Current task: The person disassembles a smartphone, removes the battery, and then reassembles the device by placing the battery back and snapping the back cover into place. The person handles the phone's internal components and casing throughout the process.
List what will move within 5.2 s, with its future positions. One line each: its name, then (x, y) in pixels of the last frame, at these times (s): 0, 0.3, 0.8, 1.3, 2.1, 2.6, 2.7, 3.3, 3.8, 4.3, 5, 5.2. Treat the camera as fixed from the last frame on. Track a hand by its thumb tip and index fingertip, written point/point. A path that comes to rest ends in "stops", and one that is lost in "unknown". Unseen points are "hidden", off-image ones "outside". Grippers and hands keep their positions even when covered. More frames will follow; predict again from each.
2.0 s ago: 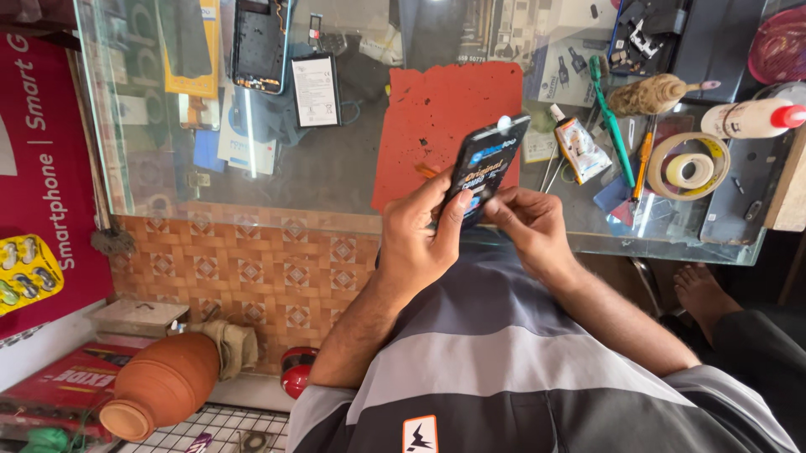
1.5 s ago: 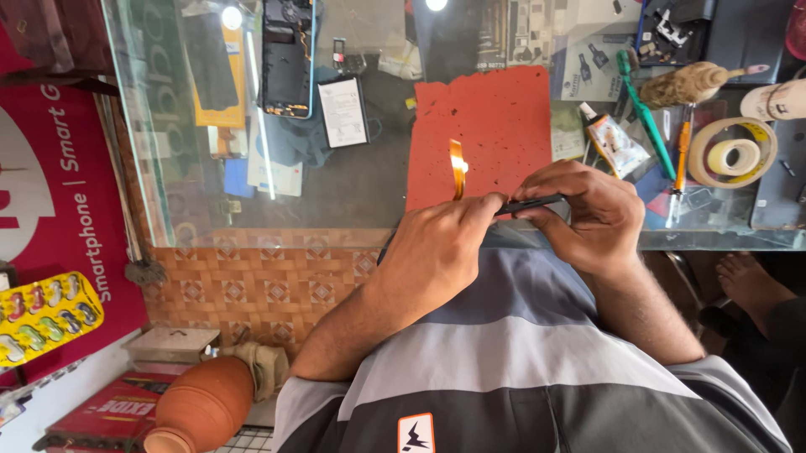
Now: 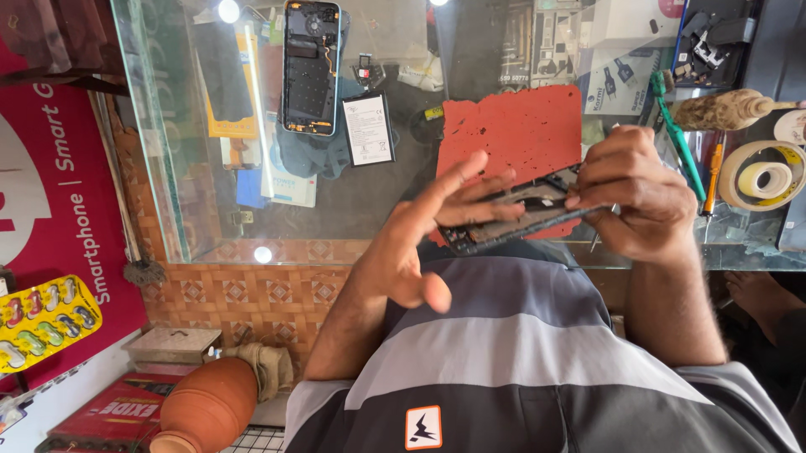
phone display and frame assembly: (526, 214) (524, 217) (434, 144) (441, 149) (506, 179) (507, 175) (507, 174) (506, 174) (506, 175) (511, 179) (515, 183) (515, 185)
left hand: (446, 309)/(474, 150) (454, 165)/(483, 128) (425, 145)/(443, 123) (433, 154)/(443, 134) (442, 202)/(411, 174) (486, 210)/(466, 144) (485, 210)/(471, 155) (482, 208)/(472, 162) (495, 204)/(475, 156) (532, 146)/(530, 140) stops
right hand: (567, 205)/(579, 202) (574, 189)/(571, 206) (515, 216)/(499, 206) (552, 147)/(569, 116) (541, 215)/(526, 147) (531, 192)/(558, 128) (532, 185)/(560, 135) (550, 171)/(546, 153) (554, 169)/(559, 159) (548, 166)/(548, 153) (548, 171)/(548, 151) (540, 173)/(543, 153)

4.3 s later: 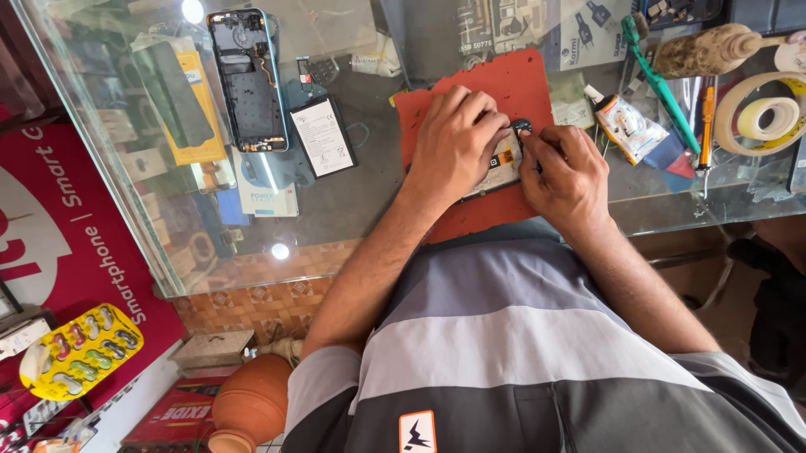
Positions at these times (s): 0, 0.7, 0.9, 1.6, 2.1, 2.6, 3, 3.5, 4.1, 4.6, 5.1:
phone display and frame assembly: (489, 170) (492, 174) (494, 176) (498, 159) (498, 168) (499, 182) (503, 183) (504, 183) (510, 190) (517, 195) (525, 184)
left hand: (506, 130)/(502, 124) (511, 124)/(501, 123) (509, 126)/(500, 125) (504, 130)/(496, 126) (497, 152)/(495, 144) (494, 169)/(491, 167) (499, 175)/(495, 173) (501, 173)/(499, 171) (504, 189)/(511, 174) (510, 194)/(515, 181) (510, 198)/(505, 170)
right hand: (527, 148)/(523, 136) (528, 155)/(522, 134) (519, 158)/(518, 136) (540, 139)/(555, 118) (527, 165)/(549, 136) (529, 175)/(549, 152) (527, 178)/(554, 161) (531, 176)/(552, 160) (529, 189)/(554, 173) (528, 190)/(553, 174) (534, 184)/(573, 158)

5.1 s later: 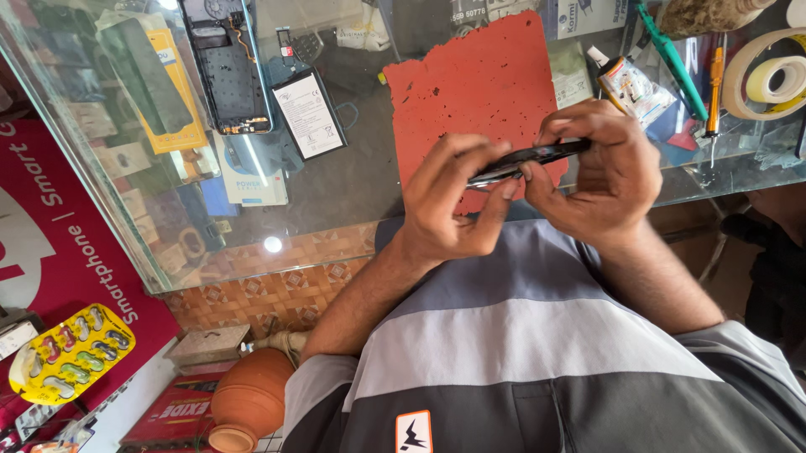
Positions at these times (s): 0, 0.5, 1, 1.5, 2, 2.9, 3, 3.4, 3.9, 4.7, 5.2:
phone display and frame assembly: (519, 161) (515, 152) (517, 157) (518, 156) (519, 155) (518, 152) (520, 144) (544, 107) (556, 146) (558, 148) (556, 160)
left hand: (504, 177)/(497, 147) (489, 158)/(487, 139) (489, 169)/(500, 143) (488, 168)/(501, 140) (488, 168)/(498, 143) (496, 161)/(488, 145) (497, 150)/(486, 126) (482, 147)/(494, 127) (485, 178)/(501, 164) (496, 172)/(499, 170) (499, 177)/(502, 173)
right hand: (529, 161)/(570, 130) (512, 158)/(540, 120) (517, 164)/(549, 132) (513, 162)/(546, 137) (511, 159)/(541, 133) (514, 161)/(538, 138) (528, 153)/(543, 123) (575, 62)/(608, 32) (579, 74)/(602, 47) (579, 95)/(617, 60) (578, 101)/(608, 67)

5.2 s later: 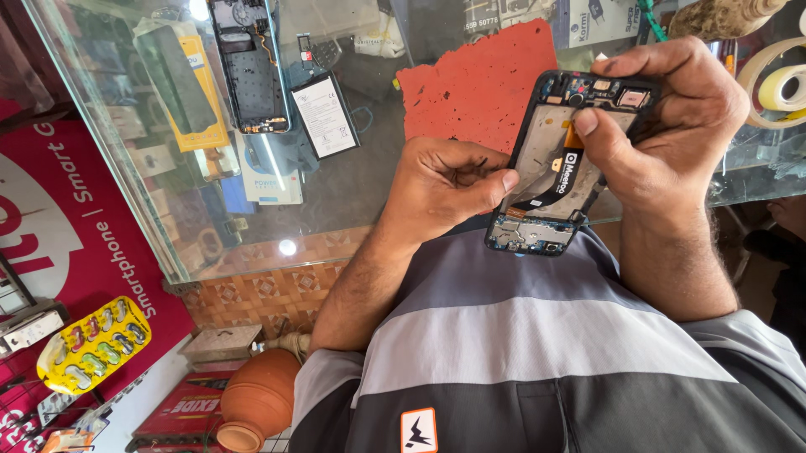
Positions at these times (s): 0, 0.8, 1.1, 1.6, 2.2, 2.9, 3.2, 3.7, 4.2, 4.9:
phone display and frame assembly: (567, 164) (559, 174) (558, 174) (554, 176) (549, 183) (547, 188) (543, 148) (561, 131) (569, 127) (554, 132)
left hand: (509, 180)/(513, 176) (508, 175)/(510, 168) (504, 177)/(506, 173) (505, 164)/(505, 172) (502, 157)/(494, 179) (500, 162)/(496, 179) (513, 147)/(514, 129) (528, 156)/(533, 119) (506, 165)/(536, 124) (510, 141)/(516, 107)
right hand: (589, 106)/(620, 73) (576, 121)/(601, 83) (572, 121)/(597, 83) (565, 128)/(595, 91) (560, 143)/(591, 107) (556, 149)/(594, 114) (558, 144)/(598, 102) (549, 158)/(588, 104) (549, 165)/(590, 112) (570, 170)/(604, 69)

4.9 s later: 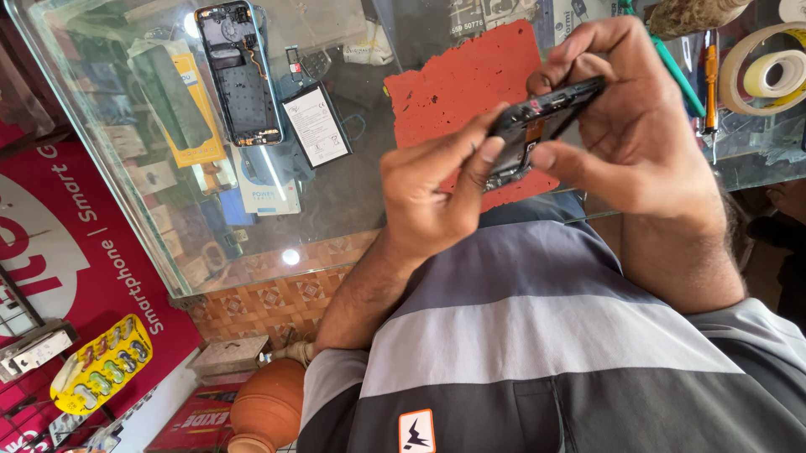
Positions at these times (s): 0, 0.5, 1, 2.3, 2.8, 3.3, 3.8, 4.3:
phone display and frame assembly: (533, 131) (517, 159) (512, 151) (496, 128) (489, 138) (485, 142) (474, 141) (476, 137)
phone battery with white label: (316, 126) (316, 126) (316, 126) (316, 126) (324, 133) (328, 134) (346, 165) (347, 161)
left hand: (492, 142)/(495, 109) (475, 124)/(482, 95) (498, 124)/(498, 91) (335, 148)/(307, 139) (357, 141)/(293, 126) (354, 141)/(295, 133) (356, 168)/(309, 163) (459, 123)/(446, 111)
right hand: (549, 167)/(575, 68) (551, 111)/(558, 62) (525, 124)/(527, 94) (548, 108)/(554, 78) (525, 132)/(540, 116) (531, 130)/(535, 114) (490, 141)/(484, 119) (482, 155)/(485, 124)

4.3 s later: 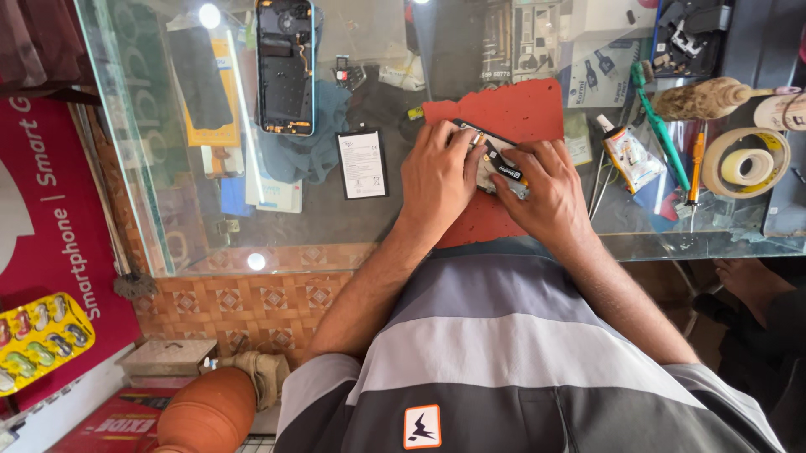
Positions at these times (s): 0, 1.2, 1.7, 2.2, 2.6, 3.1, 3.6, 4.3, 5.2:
phone display and frame assembly: (496, 164) (491, 159) (490, 158) (488, 157) (487, 157) (487, 157) (489, 157) (494, 157) (520, 172)
left hand: (484, 148)/(474, 134) (475, 123)/(469, 121) (478, 135)/(466, 122) (468, 131)/(467, 119) (478, 135)/(468, 122) (479, 135)/(468, 121) (480, 134)/(465, 122) (481, 166)/(462, 101) (487, 165)/(490, 140)
right hand: (497, 181)/(506, 153) (501, 165)/(503, 151) (503, 163)/(506, 147) (500, 163)/(503, 149) (498, 165)/(496, 152) (497, 164)/(496, 151) (498, 165)/(498, 150) (511, 163)/(515, 139) (557, 175)/(567, 163)

